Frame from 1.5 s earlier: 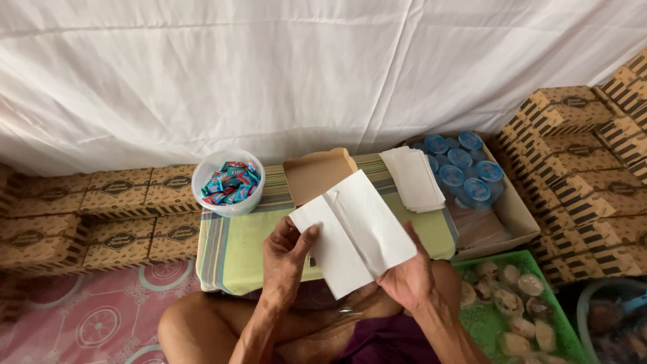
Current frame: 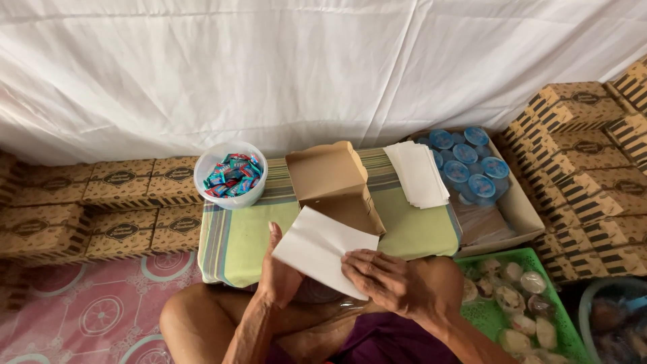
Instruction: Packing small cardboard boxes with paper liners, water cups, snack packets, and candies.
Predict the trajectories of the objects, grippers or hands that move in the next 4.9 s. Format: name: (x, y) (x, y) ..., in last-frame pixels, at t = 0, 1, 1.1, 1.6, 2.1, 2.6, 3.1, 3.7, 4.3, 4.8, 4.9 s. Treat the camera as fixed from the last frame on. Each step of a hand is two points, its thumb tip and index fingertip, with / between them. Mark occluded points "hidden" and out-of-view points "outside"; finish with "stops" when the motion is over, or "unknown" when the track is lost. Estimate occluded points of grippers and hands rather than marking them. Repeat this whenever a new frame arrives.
white paper liner: (323, 251) (334, 236) (336, 236) (341, 210) (341, 209) (341, 212) (340, 216) (337, 211) (334, 213) (340, 214) (341, 219)
left hand: (269, 226)/(310, 225) (313, 222)/(318, 232) (315, 218)/(320, 229) (318, 204)/(315, 210) (316, 203)/(314, 200) (309, 216)/(313, 216) (310, 217)/(309, 218) (338, 225)/(332, 219) (328, 247)/(326, 250) (341, 230)/(334, 233) (331, 208)/(328, 207)
right hand: (351, 274)/(342, 265) (381, 224)/(378, 210) (370, 224)/(369, 212) (365, 205)/(369, 208) (365, 200)/(369, 201) (358, 209)/(364, 210) (359, 211)/(365, 213) (355, 232)/(357, 225) (344, 250)/(349, 239) (345, 253)/(354, 246) (344, 251)/(351, 246)

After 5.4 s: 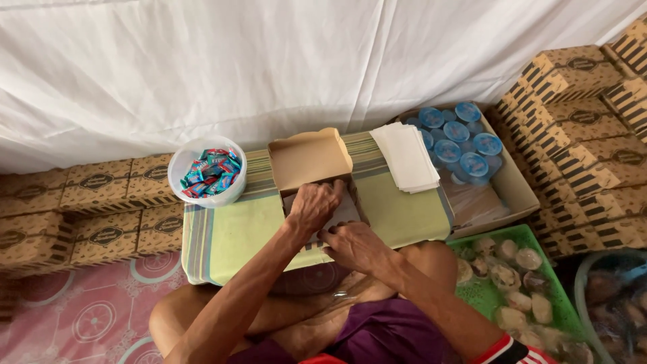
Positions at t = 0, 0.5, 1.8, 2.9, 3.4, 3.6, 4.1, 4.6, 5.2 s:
white paper liner: (342, 211) (340, 209) (319, 210) (320, 211) (329, 210) stops
water cup with blue lid: (472, 168) (472, 168) (472, 168) (472, 168) (472, 168) (472, 168) (472, 168) (472, 168) (460, 181)
left hand: (326, 195)/(331, 193) (320, 200)/(323, 199) (325, 248)/(309, 237) (308, 243)/(305, 245) (307, 250)/(300, 226) (264, 219)/(261, 205) (266, 220)/(267, 209) stops
right hand: (326, 250)/(327, 240) (321, 252)/(324, 242) (329, 245)/(337, 223) (343, 238)/(343, 232) (340, 247)/(333, 225) (367, 236)/(373, 215) (425, 223)/(430, 206) (468, 180)/(481, 164) (459, 187)/(466, 187)

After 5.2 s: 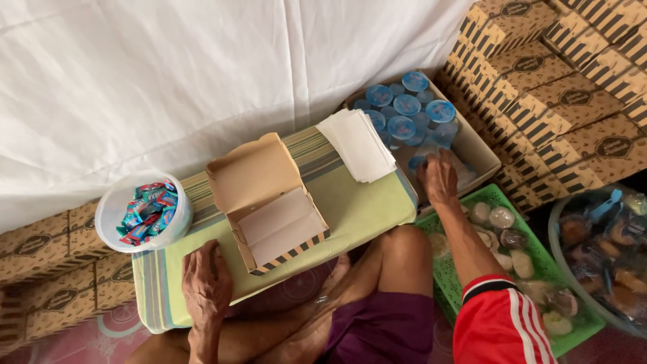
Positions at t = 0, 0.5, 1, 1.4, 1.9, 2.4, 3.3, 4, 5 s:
water cup with blue lid: (422, 160) (422, 158) (429, 164) (453, 155) (394, 189) (333, 230) (268, 239) (297, 216) (306, 221)
left hand: (217, 254)/(216, 242) (216, 255)/(216, 243) (216, 258)/(214, 248) (213, 257)/(212, 247) (213, 260)/(210, 247) (206, 273)/(212, 263) (266, 257)/(236, 217) (305, 232)/(288, 195) (311, 240)/(298, 197)
right hand: (421, 166)/(428, 165) (434, 165)/(438, 152) (443, 168)/(446, 163) (479, 173)/(488, 169) (428, 226)/(438, 208) (367, 266)/(377, 249) (316, 291)/(319, 280) (351, 270)/(351, 261) (328, 232)/(332, 230)

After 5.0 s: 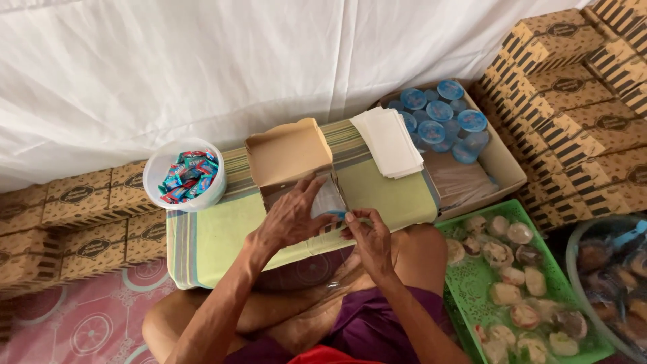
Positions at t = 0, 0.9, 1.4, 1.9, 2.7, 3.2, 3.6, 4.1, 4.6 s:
thin wrapped straw: hidden hidden hidden hidden (466, 131) (325, 184) (325, 180) (327, 185) (326, 193)
left hand: (332, 218)/(324, 177) (240, 205)/(242, 200) (246, 205)/(247, 200) (243, 207)/(244, 202) (240, 207)/(242, 203) (236, 208)/(237, 203) stops
right hand: (348, 214)/(350, 214) (453, 171)/(451, 165) (432, 177)/(436, 179) (436, 180)/(433, 171) (461, 136)/(468, 131) (324, 192)/(328, 184) (332, 194)/(333, 192) (337, 193)/(333, 195) (347, 191)/(344, 188)

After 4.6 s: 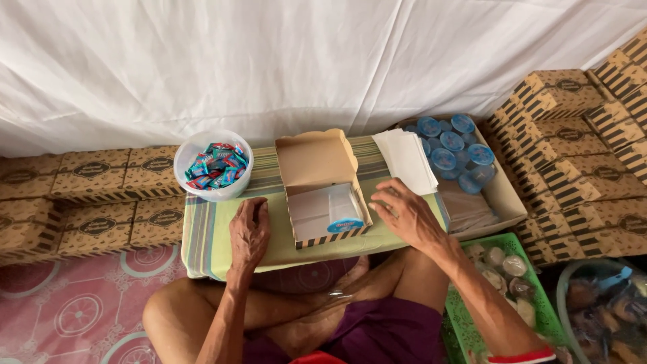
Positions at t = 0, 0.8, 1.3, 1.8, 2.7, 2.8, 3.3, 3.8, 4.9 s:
small pale cake in clear wrap: (455, 275) (455, 275) (455, 275) (455, 275) (455, 275) (455, 275) (452, 270) (457, 275) (469, 245)
left hand: (265, 203)/(268, 201) (265, 205)/(268, 201) (265, 205)/(268, 201) (264, 205)/(267, 202) (273, 203)/(273, 200) (272, 203)/(274, 200) (270, 204)/(273, 200) (269, 205)/(272, 202) (267, 221)/(276, 220)
right hand: (376, 205)/(373, 202) (360, 222)/(359, 212) (360, 217)/(349, 217) (362, 222)/(347, 217) (465, 280)/(468, 281) (456, 275)/(463, 279) (447, 273)/(464, 278) (453, 274)/(463, 283) (464, 261)/(487, 248)

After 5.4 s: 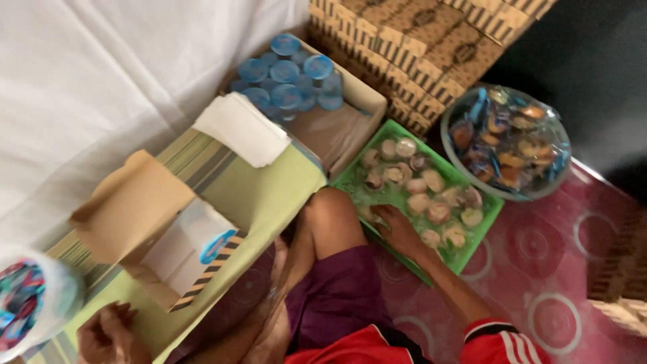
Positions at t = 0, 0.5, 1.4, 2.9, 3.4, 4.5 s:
blue vanilla bun packet: hidden (510, 176) (510, 162) (154, 354) (168, 356) (99, 274)
left hand: (102, 311)/(112, 313) (91, 305)/(97, 302) (113, 311)/(115, 310) (175, 349)/(173, 327) (194, 355)/(166, 363) (87, 301)/(30, 293)
right hand: (376, 224)/(371, 209) (359, 218)/(364, 209) (497, 171)/(521, 168) outside/(184, 310) (224, 312)/(199, 297) (139, 240)/(122, 231)

